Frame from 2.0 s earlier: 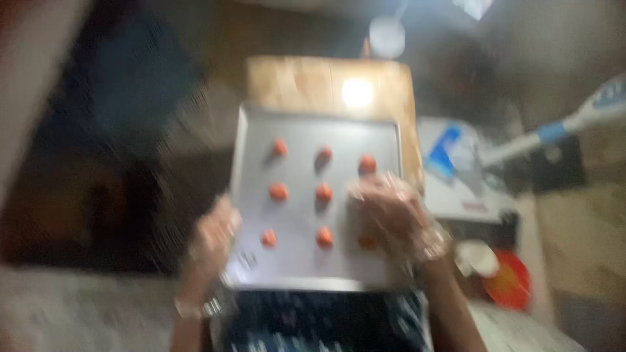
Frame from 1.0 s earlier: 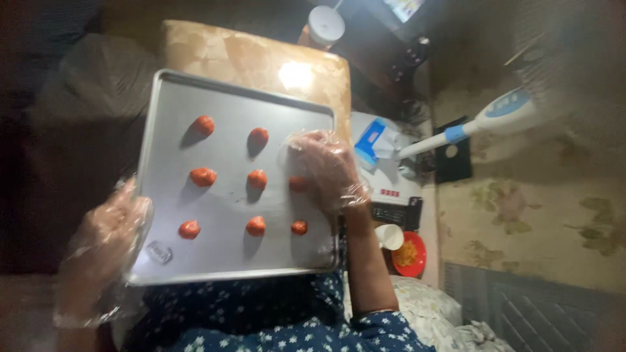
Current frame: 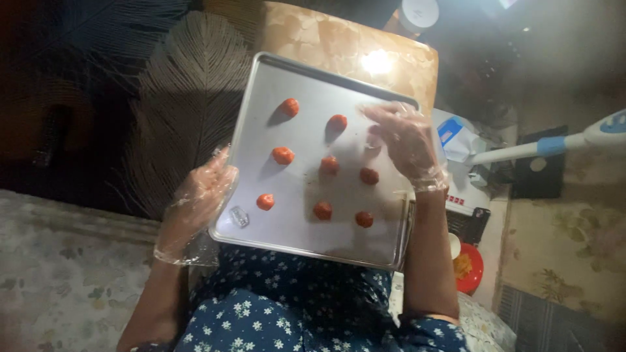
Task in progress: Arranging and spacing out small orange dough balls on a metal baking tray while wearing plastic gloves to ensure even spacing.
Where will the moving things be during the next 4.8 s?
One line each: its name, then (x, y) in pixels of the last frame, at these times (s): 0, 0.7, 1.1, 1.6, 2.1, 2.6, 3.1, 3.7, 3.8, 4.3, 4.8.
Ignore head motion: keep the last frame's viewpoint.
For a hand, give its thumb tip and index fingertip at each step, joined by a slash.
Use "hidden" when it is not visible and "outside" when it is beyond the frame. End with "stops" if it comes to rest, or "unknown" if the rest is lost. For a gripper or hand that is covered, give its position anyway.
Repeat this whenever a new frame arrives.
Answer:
left hand: (235, 175)/(234, 149) (234, 177)/(234, 158) (231, 171)/(235, 147) (228, 182)/(231, 164) (231, 168)/(235, 149) (230, 171)/(238, 148) (230, 177)/(235, 156) (230, 171)/(235, 146) (233, 174)/(234, 152) (233, 172)/(230, 149) (230, 179)/(233, 157)
right hand: (372, 125)/(364, 116) (327, 108)/(328, 108) (280, 110)/(262, 98) (284, 101)/(278, 97) (282, 99)/(278, 97) (294, 107)/(299, 106) (286, 116)/(276, 109) (283, 112)/(274, 105) (278, 106)/(279, 110) (286, 100)/(288, 108) (293, 104)/(295, 106)

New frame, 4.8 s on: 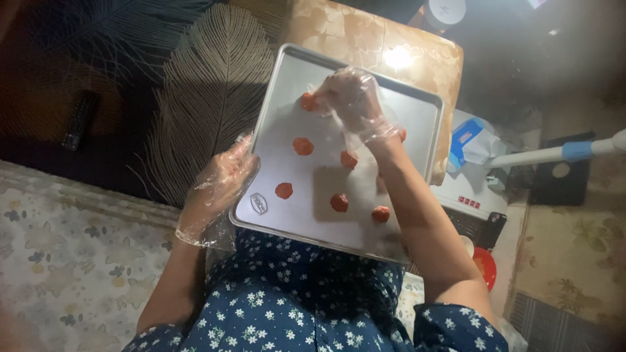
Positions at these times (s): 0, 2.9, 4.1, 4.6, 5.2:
right hand: (317, 98)/(319, 100) (308, 139)/(302, 141) (331, 130)/(332, 121) (326, 126)/(300, 121) (300, 130)/(303, 134)

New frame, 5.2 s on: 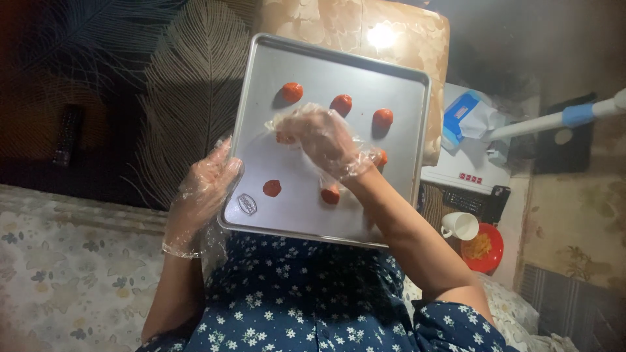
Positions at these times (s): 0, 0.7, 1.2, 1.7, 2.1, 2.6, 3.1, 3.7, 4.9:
metal baking tray: (329, 139) (329, 140) (327, 141) (327, 141) (327, 142) (330, 147) stops
orange dough ball: (285, 136) (285, 138) (281, 135) (280, 135) (280, 137) (290, 143) (312, 152) (314, 150) (287, 146)
left hand: (238, 172)/(234, 146) (238, 165)/(233, 139) (241, 163)/(237, 139) (238, 165)/(235, 140) (239, 164)/(243, 142) (240, 166)/(238, 143) (250, 170)/(249, 150) (259, 163)/(255, 146) (242, 164)/(239, 141)
right hand: (281, 125)/(284, 128) (360, 162)/(356, 116) (289, 126)/(281, 136) (307, 171)/(334, 127) (297, 135)/(287, 122) (347, 141)/(332, 142) (345, 151)/(334, 142) (335, 159)/(328, 169) (333, 142)/(301, 139)

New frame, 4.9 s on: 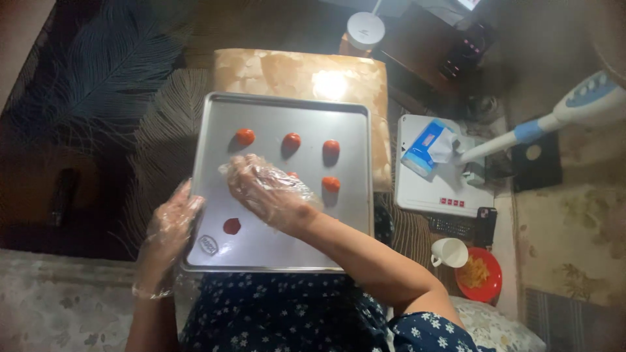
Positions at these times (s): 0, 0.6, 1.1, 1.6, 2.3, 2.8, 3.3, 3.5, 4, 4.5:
orange dough ball: (238, 180) (243, 174) (243, 168) (212, 178) (234, 180) (239, 179) (224, 180) (232, 179) (244, 179) (247, 178)
left hand: (197, 200)/(195, 180) (206, 197)/(205, 175) (205, 192)/(206, 172) (196, 205)/(205, 210) (197, 203)/(191, 213) (211, 200)/(211, 185) (202, 198)/(213, 189) (205, 196)/(206, 175) stops
right hand: (281, 172)/(253, 173) (276, 179)/(257, 172) (250, 175)/(239, 166) (267, 210)/(295, 163) (234, 175)/(235, 183) (235, 184)/(238, 183) (230, 175)/(234, 171) (230, 163)/(228, 165) (249, 176)/(244, 177) (261, 164)/(263, 170)

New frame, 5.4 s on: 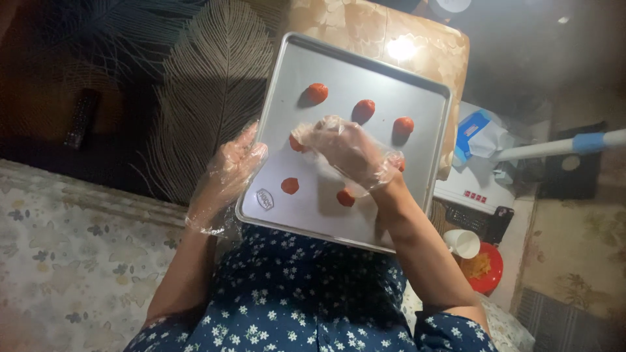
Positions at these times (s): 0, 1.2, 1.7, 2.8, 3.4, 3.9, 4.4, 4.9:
left hand: (267, 154)/(266, 134) (265, 149)/(265, 130) (271, 154)/(271, 127) (262, 183)/(266, 198) (175, 231)/(170, 221) (183, 157)/(187, 153) (267, 164)/(266, 165) (272, 168)/(266, 152)
right hand: (310, 139)/(308, 143) (294, 201)/(278, 189) (299, 214)/(290, 192) (429, 225)/(439, 208) (446, 244)/(454, 225) (425, 226)/(435, 211) (369, 209)/(364, 200) (344, 199)/(336, 181)

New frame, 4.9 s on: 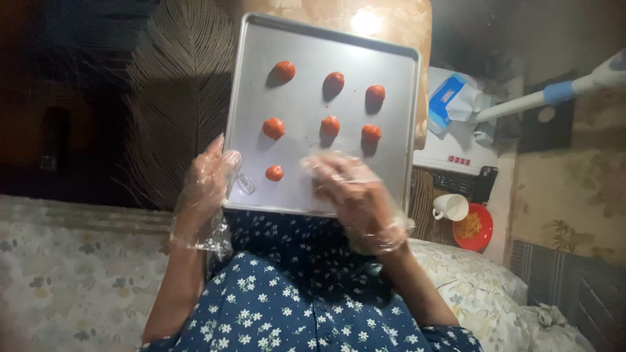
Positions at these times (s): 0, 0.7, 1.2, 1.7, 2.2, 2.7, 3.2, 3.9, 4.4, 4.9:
metal baking tray: (322, 119) (310, 125) (312, 117) (319, 129) (321, 126) (315, 121) stops
beige patterned stool: (338, 16) (338, 16) (338, 16) (335, 22) (325, 15) (318, 10) (329, 29) stops
orange dough ball: hidden hidden (363, 167) (363, 167) (363, 167) (363, 167) (363, 167) (351, 174) (344, 171) (337, 174)
left hand: (247, 161)/(239, 146) (229, 169)/(223, 152) (242, 155)/(240, 153) (241, 133)/(235, 104) (242, 119)/(236, 101) (242, 119)/(237, 95) (229, 132)/(221, 112) (233, 151)/(223, 128) stops
right hand: (320, 181)/(310, 164) (300, 186)/(287, 165) (429, 136)/(412, 123) (425, 88)/(428, 76) (432, 89)/(427, 76) (427, 88)/(423, 78) (439, 147)/(449, 135) (351, 166)/(350, 166) (340, 162)/(335, 165) (352, 174)/(341, 168)

